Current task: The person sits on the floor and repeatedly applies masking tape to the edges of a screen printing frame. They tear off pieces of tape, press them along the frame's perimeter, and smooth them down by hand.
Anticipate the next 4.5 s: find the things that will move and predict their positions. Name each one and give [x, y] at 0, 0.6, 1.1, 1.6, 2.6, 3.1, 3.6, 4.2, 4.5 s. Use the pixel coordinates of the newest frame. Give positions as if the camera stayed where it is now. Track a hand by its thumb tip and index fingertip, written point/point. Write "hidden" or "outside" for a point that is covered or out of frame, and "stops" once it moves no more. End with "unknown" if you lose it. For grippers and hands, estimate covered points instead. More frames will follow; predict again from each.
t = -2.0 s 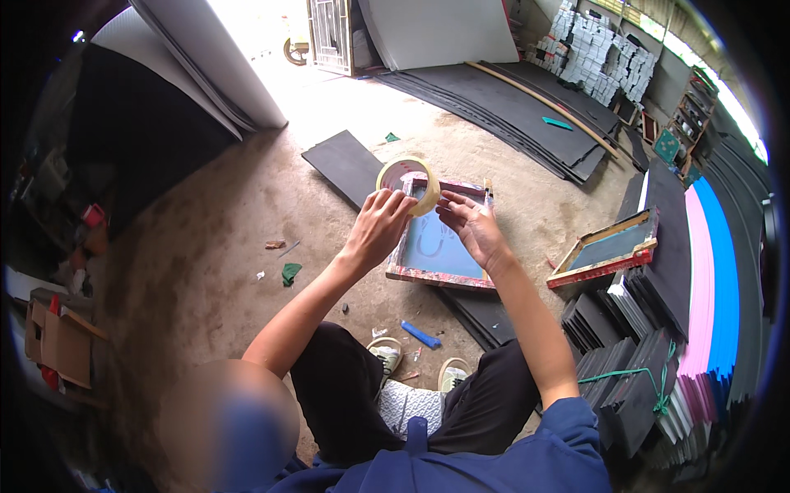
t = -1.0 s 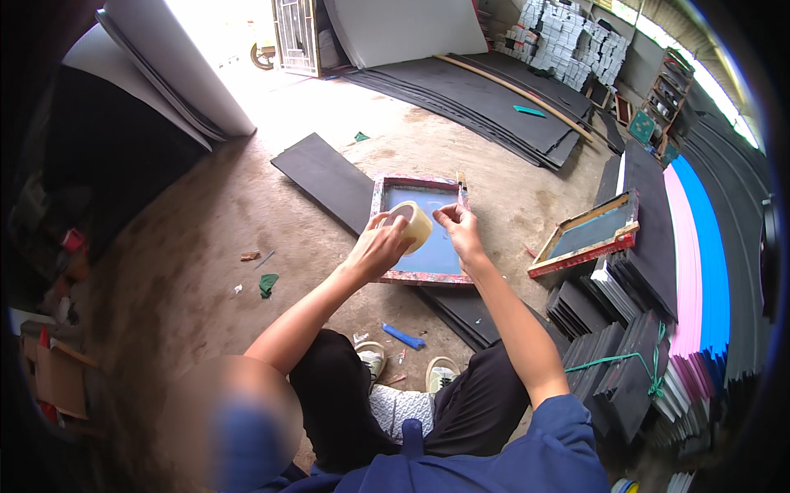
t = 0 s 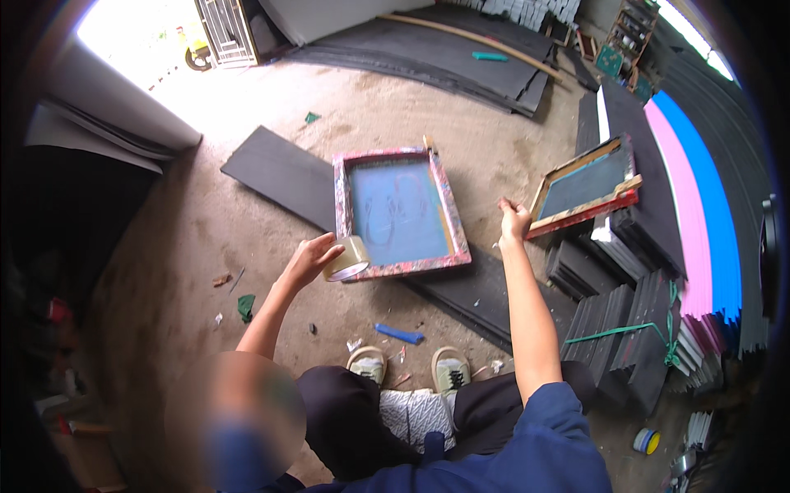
roll of clear tape: [346, 259] [313, 274] [317, 277] [311, 281] [318, 283] [319, 283] [320, 281] [310, 299] [319, 308]
blue utility knife: [399, 334] [399, 334] [399, 334] [399, 334] [379, 315] [361, 307] [369, 330] [357, 307] [381, 329]
left hand: [346, 249]/[335, 250] [315, 260]/[300, 273] [320, 264]/[305, 276] [324, 263]/[313, 275] [340, 277]/[320, 279] [340, 275]/[319, 280] [341, 273]/[321, 278] [323, 312]/[315, 302] [332, 316]/[323, 311]
right hand: [500, 198]/[501, 201] [464, 261]/[466, 267] [459, 263]/[463, 272] [460, 263]/[469, 271] [379, 323]/[382, 314] [349, 282]/[359, 286] [358, 317]/[366, 320] [360, 312]/[364, 303] [384, 330]/[387, 318]

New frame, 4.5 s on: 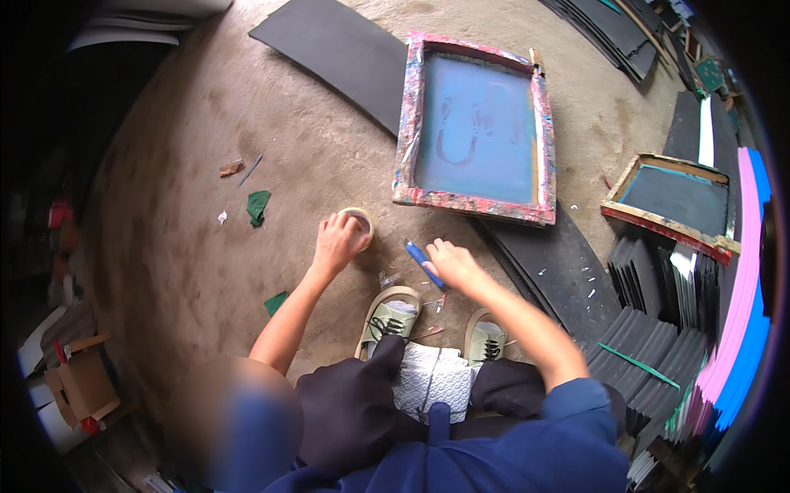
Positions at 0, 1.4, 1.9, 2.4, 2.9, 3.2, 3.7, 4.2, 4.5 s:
strip of clear tape: hidden [472, 213] [489, 206] [520, 178] [512, 165] [468, 199] [466, 207] stops
left hand: [368, 236]/[357, 227] [400, 208]/[402, 197] [407, 202]/[404, 191] [410, 158]/[394, 148] [399, 151]/[388, 137] [386, 185]/[378, 175] [396, 181]/[398, 181] [402, 188]/[402, 190] [403, 188]/[403, 190]
right hand: [426, 265]/[433, 250] [537, 224]/[540, 218] [565, 215]/[566, 210] [609, 188]/[610, 183] [604, 177]/[603, 177] [548, 198]/[550, 195] [534, 207]/[533, 199] [530, 204]/[528, 203] [529, 212]/[526, 209]

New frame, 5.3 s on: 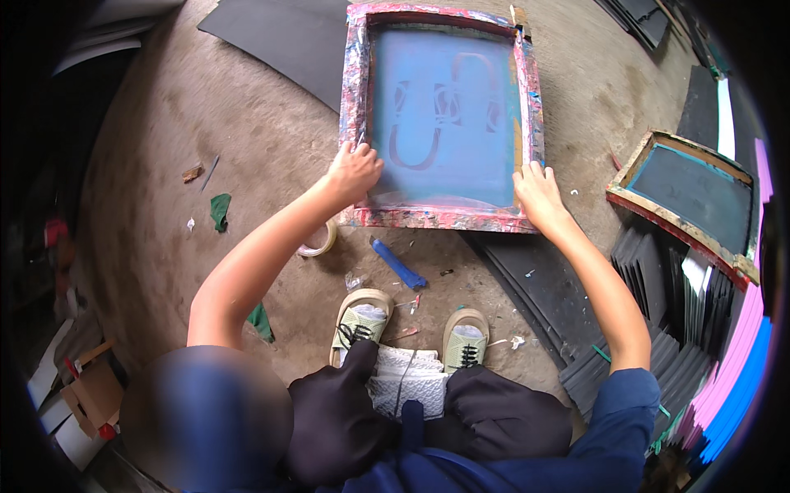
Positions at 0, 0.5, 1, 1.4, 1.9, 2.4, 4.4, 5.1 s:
strip of clear tape: [444, 203] [447, 208] [445, 211] [443, 213] [446, 217] [439, 216] stops
left hand: [362, 191]/[369, 166] [368, 203]/[365, 194] [356, 210]/[359, 202] [350, 219]/[356, 212] [345, 227]/[354, 222] [348, 242]/[361, 227] [354, 215]/[341, 202] [355, 216]/[361, 194]
right hand: [520, 195]/[519, 183] [526, 212]/[525, 202] [533, 217]/[530, 210] [537, 228]/[530, 219] [533, 238]/[523, 225] [486, 234]/[477, 206] [361, 228]/[363, 214] [496, 241]/[488, 214]

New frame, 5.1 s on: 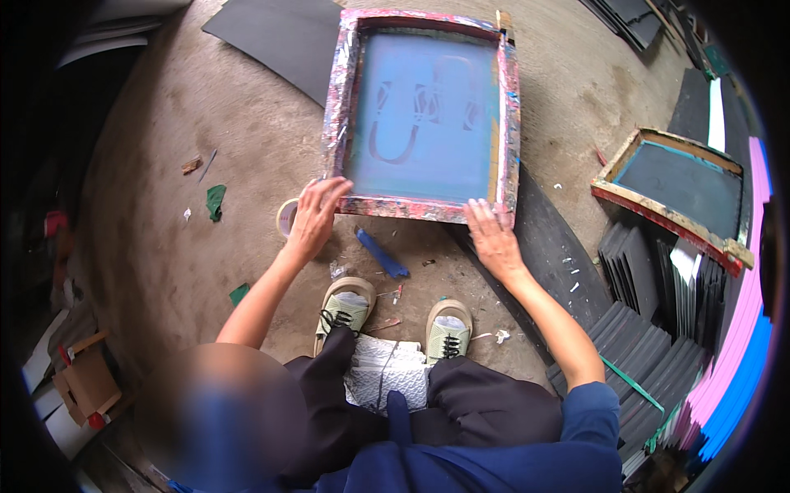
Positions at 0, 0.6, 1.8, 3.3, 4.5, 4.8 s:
pink-edged screen printing frame with blue mesh: [426, 116] [426, 116] [427, 117] [422, 115] [353, 66] [323, 79]
left hand: [337, 206]/[342, 184] [477, 222]/[480, 212] [479, 203]/[472, 184] [358, 212]/[362, 191] [331, 87]/[263, 115] [378, 83]/[309, 119]
right hand: [476, 232]/[467, 204] [506, 220]/[516, 194] [498, 219]/[510, 198] [508, 210]/[525, 191] [447, 135]/[462, 94] [387, 151]/[403, 123]

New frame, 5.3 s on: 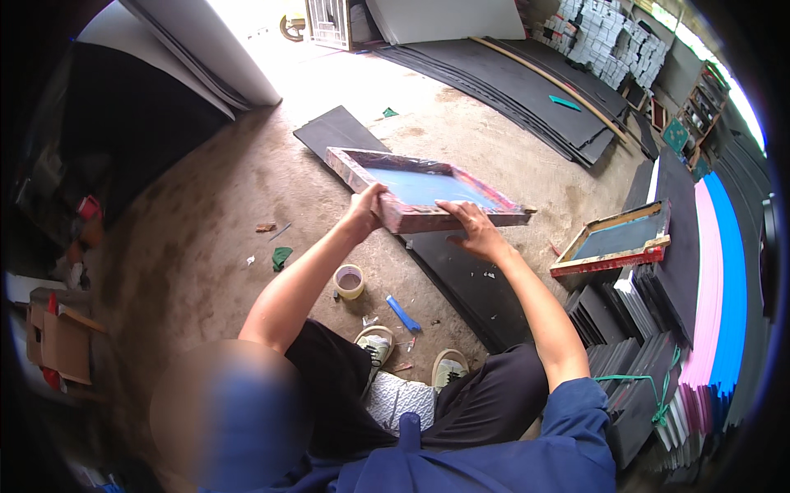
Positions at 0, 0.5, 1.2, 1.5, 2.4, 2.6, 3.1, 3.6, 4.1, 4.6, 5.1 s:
roll of clear tape: [348, 282] [348, 282] [348, 282] [348, 284] [397, 191] [402, 201] [399, 223] [404, 225] [403, 235] [392, 234] [390, 235]
pink-edged screen printing frame with blue mesh: [426, 191] [451, 220] [443, 227] stops
left hand: [385, 185]/[384, 188] [386, 216]/[378, 207] [377, 261]/[365, 247] [345, 300]/[348, 290] [387, 222]/[400, 209] [393, 226]/[404, 214] [376, 220]/[380, 217] [371, 220]/[382, 202] [380, 229]/[389, 217] [373, 214]/[375, 213] [385, 215]/[389, 214]
right hand: [449, 240]/[446, 200] [460, 245]/[458, 234] [423, 276]/[426, 258] [397, 273]/[394, 258] [439, 194]/[442, 193] [449, 207]/[450, 199] [434, 228]/[424, 191] [426, 238]/[419, 206] [425, 247]/[414, 215] [420, 249]/[409, 217] [408, 221]/[396, 199]

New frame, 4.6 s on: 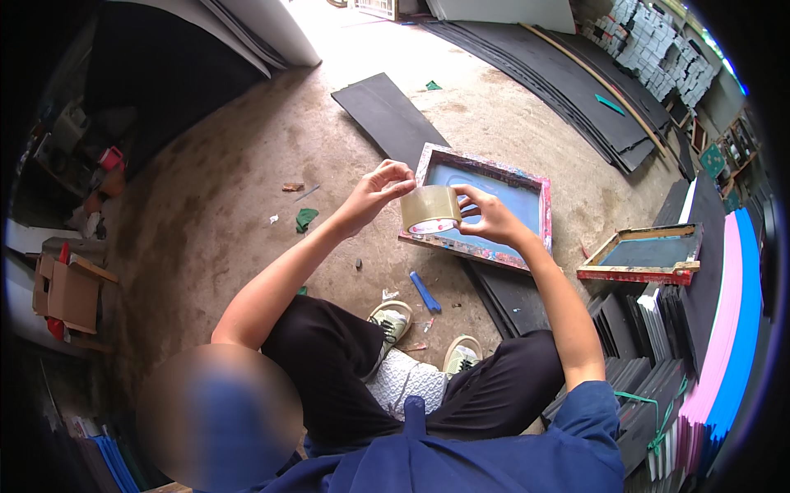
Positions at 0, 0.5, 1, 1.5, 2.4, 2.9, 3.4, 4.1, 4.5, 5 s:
roll of clear tape: [431, 210] [430, 210] [428, 226] [445, 203] [457, 201] [449, 211] [451, 208] [440, 216] stops
left hand: [415, 185]/[416, 185] [428, 188]/[431, 187] [426, 186]/[431, 191] [428, 174]/[439, 164] [438, 181]/[440, 173] [431, 178]/[434, 170] [436, 183]/[436, 177] [436, 190]/[431, 186] [428, 196]/[432, 186] [431, 194]/[425, 189]
right hand: [457, 229]/[450, 193] [452, 197]/[439, 172] [437, 198]/[424, 194] [450, 174]/[445, 176] [462, 166]/[459, 171] [458, 171]/[448, 180] [466, 168]/[450, 180] [453, 178]/[442, 189] [443, 186]/[436, 197] [455, 183]/[447, 192]

